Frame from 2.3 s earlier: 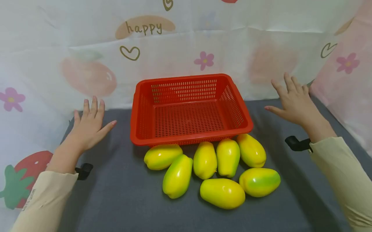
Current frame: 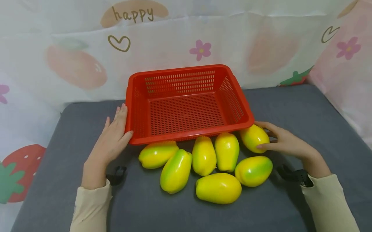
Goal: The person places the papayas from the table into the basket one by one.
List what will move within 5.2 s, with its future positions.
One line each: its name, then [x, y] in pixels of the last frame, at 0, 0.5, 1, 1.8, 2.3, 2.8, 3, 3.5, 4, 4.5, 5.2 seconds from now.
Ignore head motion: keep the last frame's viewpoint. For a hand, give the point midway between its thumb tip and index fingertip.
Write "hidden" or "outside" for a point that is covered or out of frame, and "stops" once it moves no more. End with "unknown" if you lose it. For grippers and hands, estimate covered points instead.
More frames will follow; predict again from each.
yellow-green papaya: [255, 139] [263, 129] [268, 120] [269, 113] [259, 108] [244, 106] [237, 105] [222, 103] [214, 106] [207, 110] [204, 116]
right hand: [248, 133] [256, 127] [262, 119] [266, 114] [257, 109] [242, 106] [234, 104] [219, 103] [210, 105] [202, 108] [204, 113]

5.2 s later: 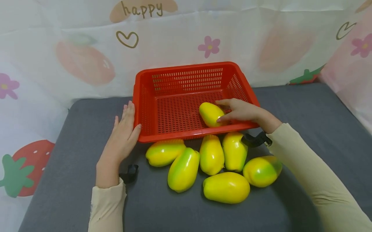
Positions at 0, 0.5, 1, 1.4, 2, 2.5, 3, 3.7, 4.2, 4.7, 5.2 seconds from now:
right hand: [212, 111] [229, 109] [263, 129] [257, 147] [255, 156] [256, 156] [256, 162] [256, 160] [256, 160] [257, 158] [257, 155]

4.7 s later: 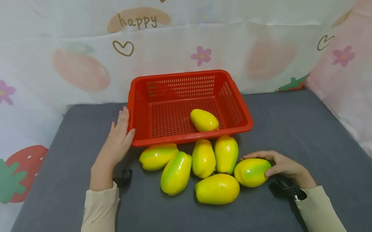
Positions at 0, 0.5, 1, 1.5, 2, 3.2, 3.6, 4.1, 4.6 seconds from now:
yellow-green papaya: [253, 172] [253, 170] [259, 156] [246, 133] [229, 110] [193, 119] [184, 124] [181, 127] [183, 127]
right hand: [247, 161] [247, 158] [257, 144] [243, 125] [226, 105] [189, 114] [180, 120] [176, 122] [178, 122]

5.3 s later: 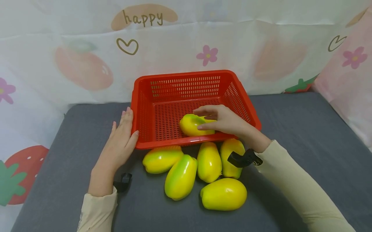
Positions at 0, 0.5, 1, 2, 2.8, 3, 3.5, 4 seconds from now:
yellow-green papaya: [224, 195] [224, 195] [224, 195] [223, 193] [221, 202] [220, 204] [220, 205] [221, 202]
right hand: [193, 120] [206, 126] [222, 142] [223, 181] [219, 195] [219, 197] [218, 197] [220, 194]

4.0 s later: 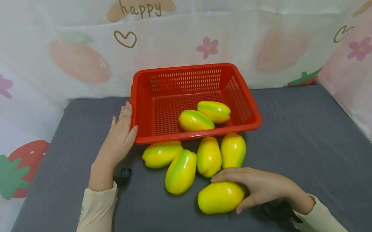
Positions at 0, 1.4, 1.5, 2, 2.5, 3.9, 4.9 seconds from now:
yellow-green papaya: [221, 197] [223, 195] [223, 195] [221, 185] [213, 158] [175, 116] [168, 121]

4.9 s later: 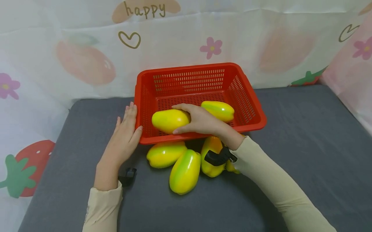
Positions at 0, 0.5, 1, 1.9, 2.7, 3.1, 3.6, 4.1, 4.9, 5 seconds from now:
yellow-green papaya: [232, 165] [232, 165] [232, 165] [232, 165] [232, 165] [232, 165] [244, 152] [244, 150] [245, 154] [245, 155]
right hand: [171, 118] [171, 118] [175, 118] [213, 127] [234, 141] [237, 142] [238, 143] [237, 143] [237, 148] [238, 148]

